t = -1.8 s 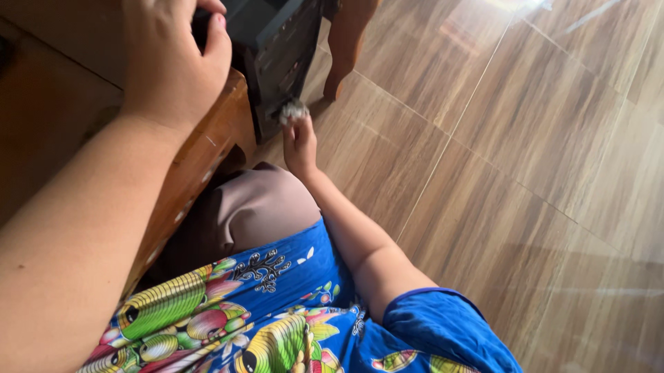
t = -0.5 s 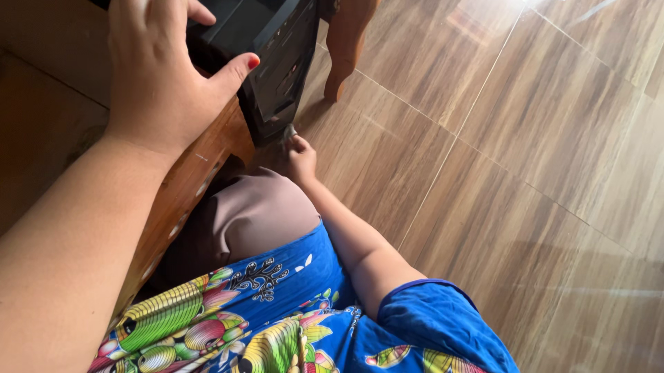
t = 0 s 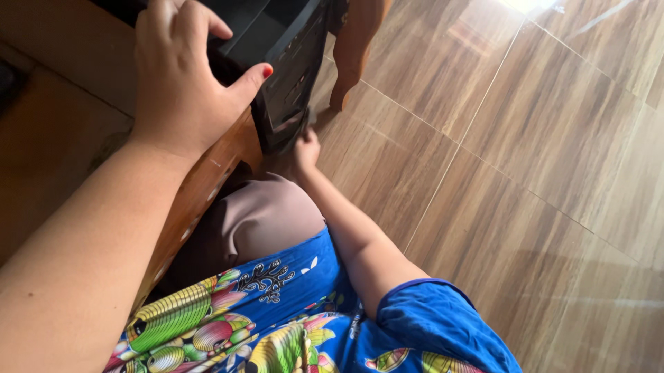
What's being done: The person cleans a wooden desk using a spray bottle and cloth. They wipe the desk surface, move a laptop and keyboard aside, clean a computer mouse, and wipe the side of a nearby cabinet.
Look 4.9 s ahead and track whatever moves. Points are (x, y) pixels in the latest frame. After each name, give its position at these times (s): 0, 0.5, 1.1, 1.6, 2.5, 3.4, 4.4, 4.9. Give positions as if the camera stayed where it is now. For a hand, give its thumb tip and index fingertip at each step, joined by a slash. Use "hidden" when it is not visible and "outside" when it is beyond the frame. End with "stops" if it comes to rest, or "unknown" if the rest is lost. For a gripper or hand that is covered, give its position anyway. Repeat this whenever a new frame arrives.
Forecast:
beige cleaning cloth: (308, 120) (275, 146) (238, 172) (144, 220) outside outside outside outside
left hand: (260, 72)/(213, 38) (258, 64)/(217, 44) (199, 32)/(206, 34) (19, 256)/outside outside outside outside outside
right hand: (300, 129)/(302, 118) (291, 141)/(290, 120) (278, 158)/(274, 149) (127, 182)/(100, 164) (29, 291)/outside (137, 215)/(82, 213) (90, 84)/(50, 65) (83, 161)/(47, 116)

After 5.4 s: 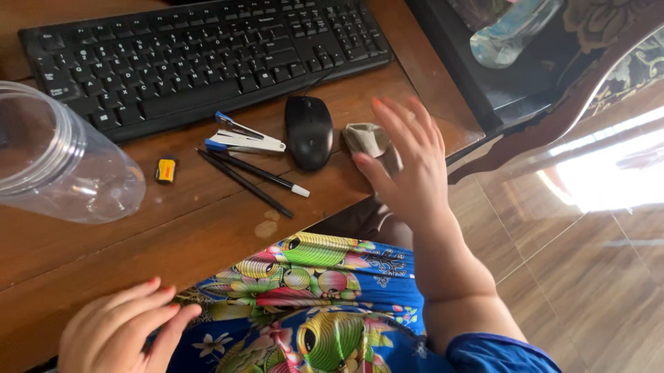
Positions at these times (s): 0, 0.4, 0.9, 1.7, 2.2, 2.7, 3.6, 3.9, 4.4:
beige cleaning cloth: (367, 143) (367, 143) (367, 143) (249, 116) (234, 165) (319, 151) (290, 70) outside (198, 88)
black computer mouse: (308, 132) (308, 132) (284, 128) (279, 113) (276, 105) (300, 167) (289, 111) (233, 6) (218, 48)
left hand: (193, 313)/(171, 302) (206, 336)/(177, 313) (228, 128)/(294, 108) (226, 150)/(279, 129) (225, 146)/(285, 133) (250, 151)/(297, 135) (239, 70)/(289, 76) outside/(243, 9) (156, 28)/(216, 41)
right hand: (354, 158)/(367, 108) (300, 150)/(313, 62) (285, 191)/(329, 109) (272, 174)/(251, 154) (270, 169)/(242, 161) (339, 141)/(328, 117) (309, 80)/(293, 68) (244, 57)/(205, 45) (220, 66)/(192, 59)

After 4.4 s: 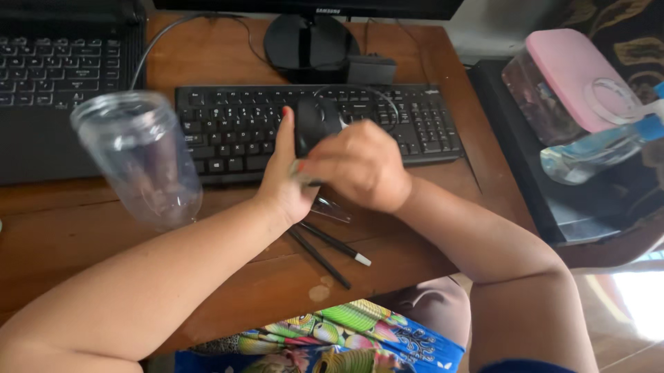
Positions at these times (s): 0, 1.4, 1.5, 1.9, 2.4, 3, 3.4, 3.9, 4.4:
beige cleaning cloth: (309, 172) (294, 135) (289, 144) (320, 105) (343, 171) (336, 95) (286, 192) (356, 122) (344, 103)
black computer mouse: (316, 122) (314, 97) (316, 101) (314, 127) (306, 119) (332, 137) (302, 107) (325, 141) (337, 162)
left hand: (283, 113)/(322, 126) (283, 104)/(336, 118) (279, 102)/(336, 121) (282, 95)/(292, 74) (276, 86)/(296, 79) (286, 97)/(334, 86) (235, 55)/(312, 59) (277, 94)/(329, 93) (299, 109)/(344, 120)
right hand: (329, 157)/(313, 154) (324, 164)/(308, 154) (318, 177)/(303, 164) (326, 159)/(334, 106) (340, 145)/(337, 124) (342, 130)/(331, 100) (320, 205)/(298, 188) (369, 119)/(356, 80) (365, 112)/(354, 81)

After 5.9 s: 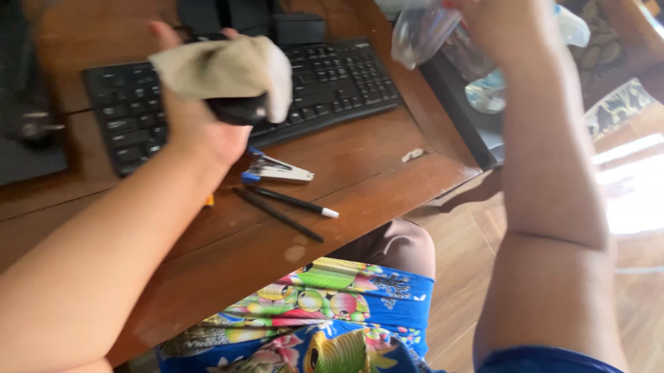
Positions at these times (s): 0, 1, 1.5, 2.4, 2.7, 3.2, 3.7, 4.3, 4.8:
beige cleaning cloth: (226, 70) (229, 29) (252, 30) (223, 34) (244, 43) (274, 107) (232, 68) (232, 59) (324, 38)
black computer mouse: (237, 106) (240, 88) (252, 88) (250, 110) (229, 68) (238, 54) hidden hidden (161, 80)
left hand: (144, 25)/(221, 33) (162, 18)/(234, 16) (196, 21)/(249, 21) (202, 24)/(246, 11) (181, 5)/outside outside/(228, 2) (168, 4)/(240, 3) outside (157, 12)/(161, 33)
right hand: outside/(459, 1) (248, 34)/outside (253, 37)/outside (248, 87)/(230, 34) (254, 91)/(242, 43) (273, 45)/(247, 38) (244, 100)/(222, 78) (250, 104)/(216, 65) (344, 29)/(337, 45)

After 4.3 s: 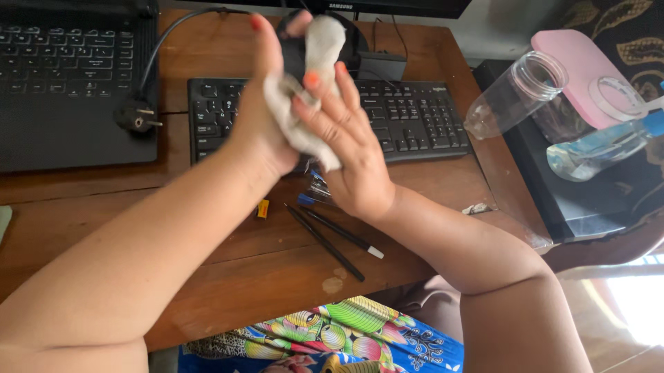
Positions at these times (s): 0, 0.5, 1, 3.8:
beige cleaning cloth: (309, 98) (397, 84) (442, 195) (442, 195)
black computer mouse: hidden (244, 104) (254, 132) (249, 135)
white and blue stapler: (313, 191) (313, 191) (351, 197) hidden
left hand: (246, 22)/(311, 26) (254, 48)/(254, 64) (277, 86)/(262, 90) (269, 93)/(253, 100)
right hand: (316, 139)/(295, 104) (420, 79)/(409, 92) (347, 216)/(346, 171) (571, 81)/(558, 87)

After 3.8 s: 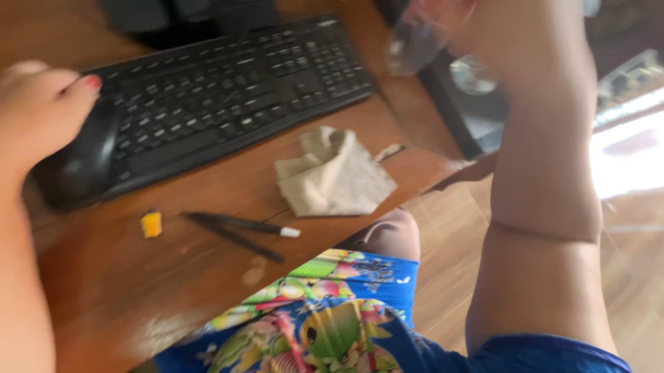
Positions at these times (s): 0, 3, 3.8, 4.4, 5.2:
beige cleaning cloth: (332, 176) (332, 176) (332, 176) (313, 152) (140, 327)
black computer mouse: (83, 150) (75, 161) (74, 141) (75, 124) (45, 83)
small yellow and black eraser: (151, 224) (250, 150) hidden hidden hidden
left hand: (96, 82)/(80, 95) (259, 180)/(269, 138) (93, 135)/(56, 61) (100, 163)/(45, 87) (80, 125)/(37, 65)
right hand: (456, 12)/(443, 22) (385, 90)/(371, 52) outside (336, 172)/(322, 147) (200, 341)/(153, 332)

